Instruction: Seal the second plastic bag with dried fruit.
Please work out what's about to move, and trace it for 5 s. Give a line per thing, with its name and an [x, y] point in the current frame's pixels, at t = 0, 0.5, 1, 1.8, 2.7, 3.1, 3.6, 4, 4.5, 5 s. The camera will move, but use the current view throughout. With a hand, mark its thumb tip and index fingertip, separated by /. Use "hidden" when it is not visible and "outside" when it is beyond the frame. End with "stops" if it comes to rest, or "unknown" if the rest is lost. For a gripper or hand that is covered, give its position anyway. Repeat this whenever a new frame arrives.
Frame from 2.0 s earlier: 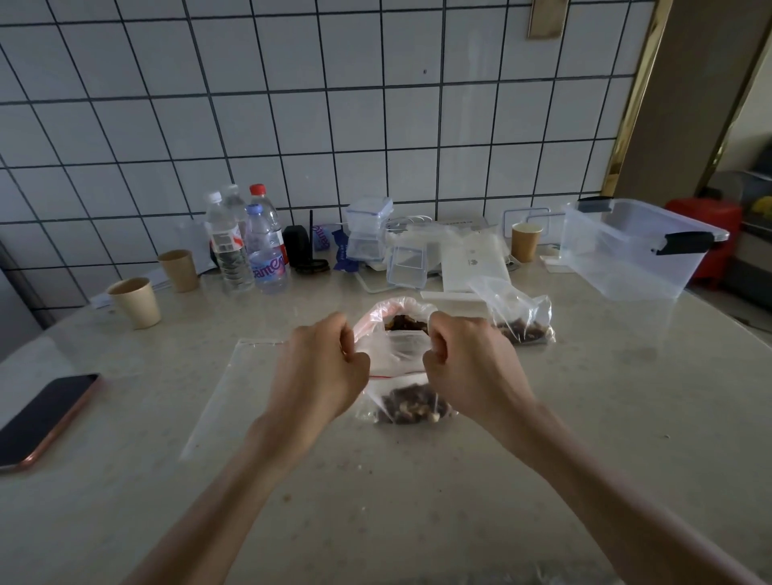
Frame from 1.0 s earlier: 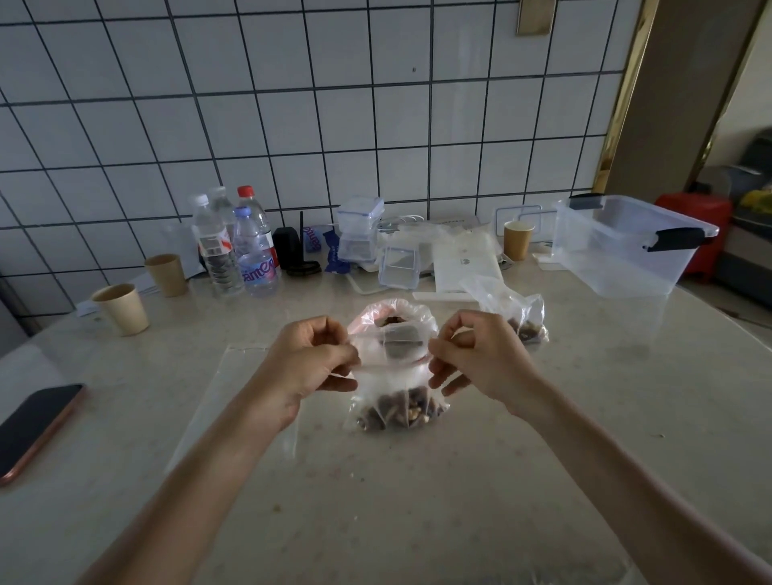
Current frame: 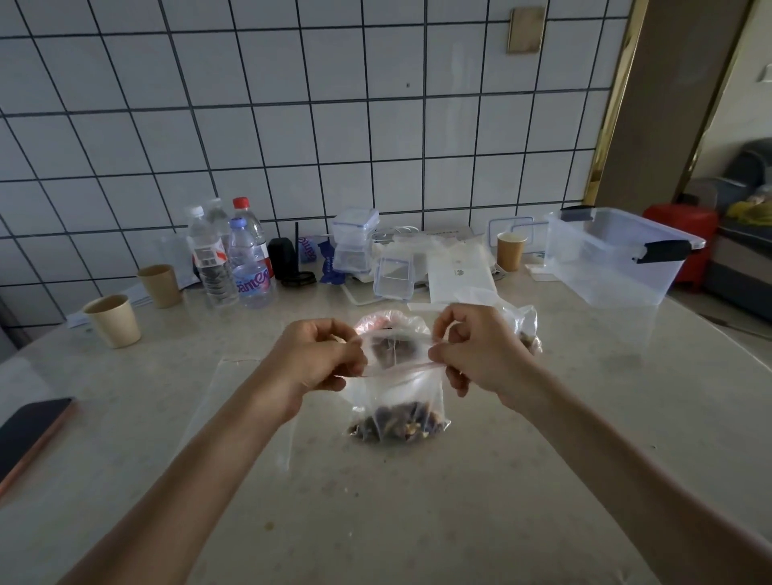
clear zip bag with dried fruit: [398, 388] [408, 385] [397, 371] [399, 385] [415, 407] [407, 404] [402, 406] [419, 418] [425, 416] [409, 414]
left hand: [363, 354]/[359, 345] [396, 333]/[379, 357] [341, 334]/[359, 326] [392, 354]/[389, 331] [392, 330]/[401, 322] [398, 337]/[372, 344] [407, 321]/[396, 337] [408, 355]/[371, 367] [388, 341]/[381, 349] [352, 329]/[364, 325]
right hand: [438, 355]/[439, 342] [420, 332]/[428, 361] [455, 326]/[447, 326] [435, 349]/[409, 341] [412, 363]/[419, 348] [419, 346]/[414, 339] [427, 324]/[423, 339] [415, 376]/[448, 365] [453, 339]/[442, 349] [412, 366]/[414, 363]

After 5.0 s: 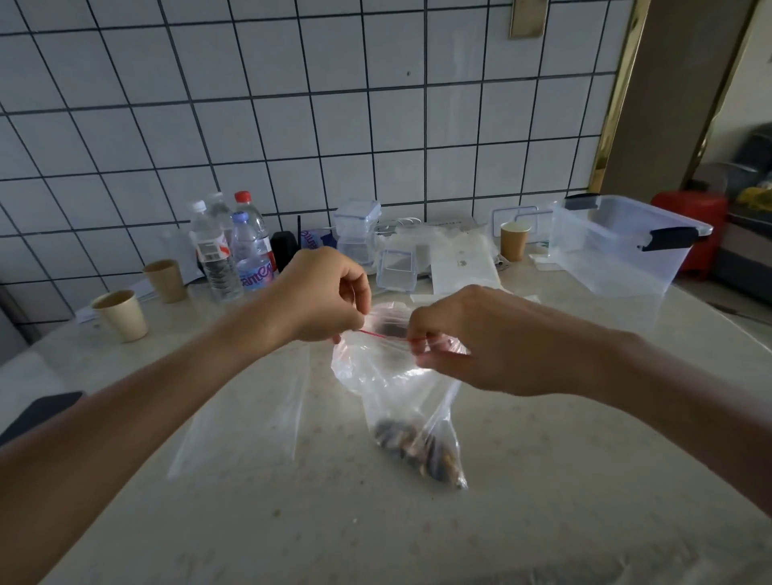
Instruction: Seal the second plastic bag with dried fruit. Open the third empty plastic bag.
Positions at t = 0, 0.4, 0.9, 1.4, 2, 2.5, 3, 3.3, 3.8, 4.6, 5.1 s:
clear zip bag with dried fruit: [411, 403] [423, 392] [437, 369] [542, 323] [542, 311] [512, 305] stops
clear zip bag with red seal: [247, 410] [247, 410] [247, 410] [247, 410] [247, 410] [247, 410] [247, 410] [252, 409] [312, 400] [378, 392] [389, 371]
left hand: [354, 320]/[366, 316] [393, 330]/[392, 341] [404, 321]/[390, 310] [500, 281]/[490, 272] [466, 320]/[468, 310] [468, 420]/[472, 407] [269, 359]/[250, 347] [234, 381]/[231, 382] [298, 358]/[262, 333] [361, 341]/[365, 343] [348, 353]/[338, 361]
right hand: [414, 356]/[416, 353] [428, 322]/[446, 332] [468, 318]/[470, 307] [552, 267]/[559, 225] [550, 305]/[546, 311] [535, 302]/[534, 293] [456, 376]/[453, 375] [392, 416]/[383, 401] [347, 344]/[342, 349] [394, 321]/[373, 343] [446, 321]/[435, 315]

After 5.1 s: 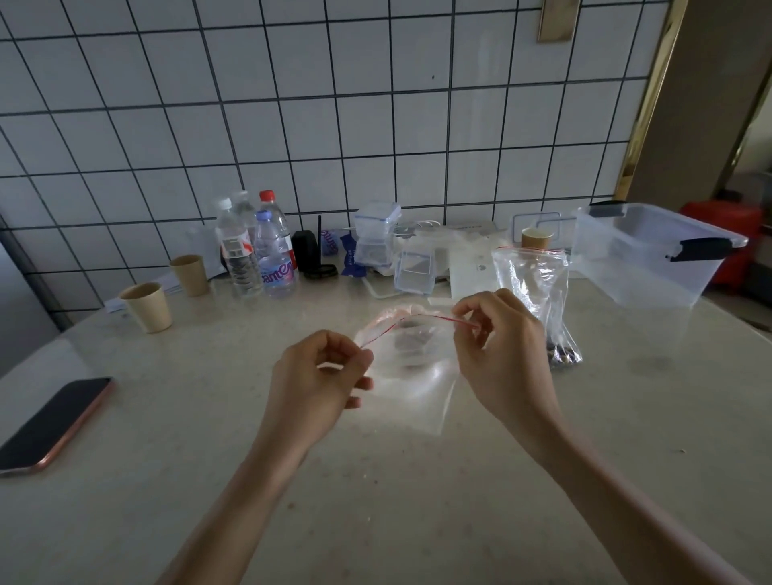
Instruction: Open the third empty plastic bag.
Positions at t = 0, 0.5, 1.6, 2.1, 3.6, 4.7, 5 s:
clear zip bag with red seal: [410, 372] [416, 352] [395, 342] [401, 337] [416, 380] [425, 392] [429, 400]
left hand: [367, 353]/[357, 360] [371, 338]/[384, 344] [367, 337]/[347, 356] [375, 359]/[381, 352] [385, 360]/[384, 365] [398, 388]/[383, 378] [388, 386]/[414, 393]
right hand: [466, 325]/[455, 319] [458, 331]/[451, 339] [448, 348]/[463, 354] [448, 351]/[440, 340] [447, 377]/[454, 371] [450, 387]/[450, 385] [453, 390]/[469, 406]

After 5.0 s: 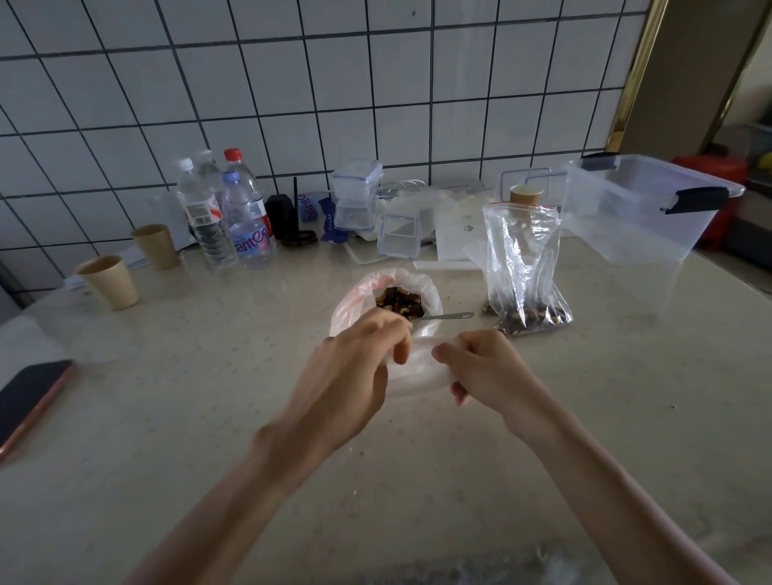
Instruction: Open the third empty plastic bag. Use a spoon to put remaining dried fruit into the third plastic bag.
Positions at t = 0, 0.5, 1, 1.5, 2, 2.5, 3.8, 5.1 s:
clear zip bag with red seal: [415, 368] [411, 393] [410, 397] [412, 387] stops
metal spoon: [437, 317] [437, 317] [437, 317] [425, 317] [420, 294] [436, 287] [435, 276] [447, 295]
left hand: [371, 355]/[398, 361] [421, 409]/[412, 371] [402, 418]/[396, 373] [354, 303]/[340, 303] [383, 295]/[366, 305] [369, 289]/[372, 296] [371, 293]/[360, 289] [366, 290]/[339, 289]
right hand: [441, 356]/[458, 372] [430, 378]/[407, 384] [414, 409]/[413, 379] [452, 310]/[460, 309] [428, 298]/[427, 302] [460, 278]/[451, 294] [463, 276]/[446, 280] [474, 289]/[457, 298]

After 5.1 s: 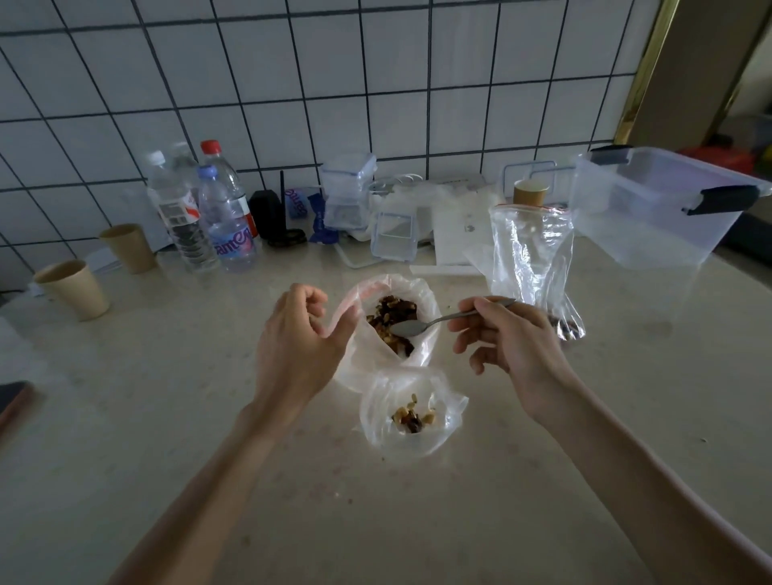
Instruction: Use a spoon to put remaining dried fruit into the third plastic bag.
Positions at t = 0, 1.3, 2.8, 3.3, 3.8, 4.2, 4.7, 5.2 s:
metal spoon: [449, 317] [436, 316] [474, 359] [438, 310] [441, 319] [436, 320] [436, 320] [432, 302]
left hand: [356, 304]/[326, 302] [368, 310]/[353, 302] [379, 365]/[372, 376] [384, 306]/[354, 306] [374, 307]/[374, 307] [382, 298]/[382, 307] [362, 308]/[370, 302] [361, 300]/[342, 280]
right hand: [479, 303]/[459, 313] [460, 310]/[443, 315] [511, 347]/[489, 355] [453, 306]/[433, 309] [468, 309]/[448, 313] [452, 314]/[437, 319] [462, 313]/[444, 318] [464, 293]/[442, 298]

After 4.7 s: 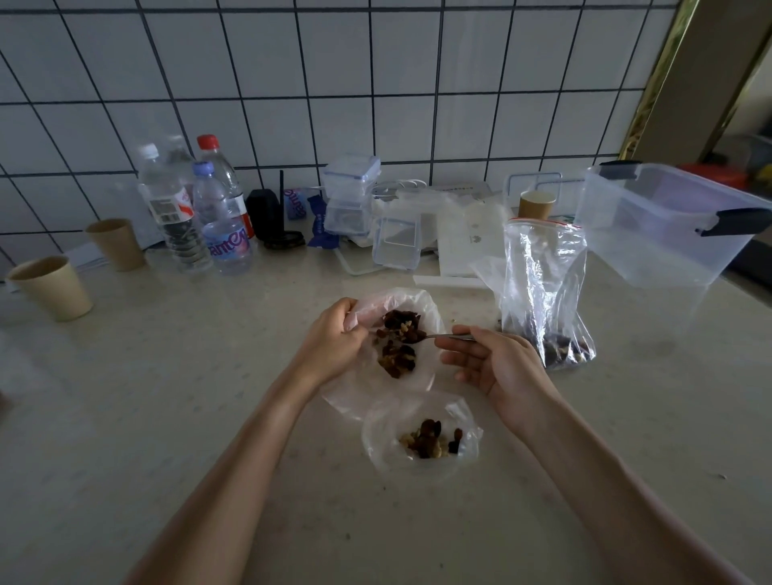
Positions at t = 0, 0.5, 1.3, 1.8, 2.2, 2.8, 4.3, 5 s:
clear zip bag with red seal: [423, 435] [423, 435] [421, 443] [412, 447] stops
metal spoon: [442, 337] [440, 318] [465, 426] [471, 352] [433, 368] [424, 352] [428, 341] [424, 321]
pinkish-white plastic bag of dried fruit: [386, 350] [383, 349] [383, 349] [383, 349] [393, 342] [393, 341] [385, 354] [370, 354]
left hand: [363, 321]/[372, 314] [364, 314]/[344, 290] [376, 396]/[379, 408] [347, 353]/[321, 363] [376, 354]/[350, 339] [373, 379]/[365, 341] [375, 374]/[370, 339] [345, 317]/[317, 299]
right hand: [469, 331]/[450, 335] [474, 311]/[450, 315] [496, 409]/[471, 420] [510, 336]/[484, 350] [463, 343]/[446, 360] [458, 337]/[445, 350] [446, 329]/[434, 333] [449, 308]/[433, 315]

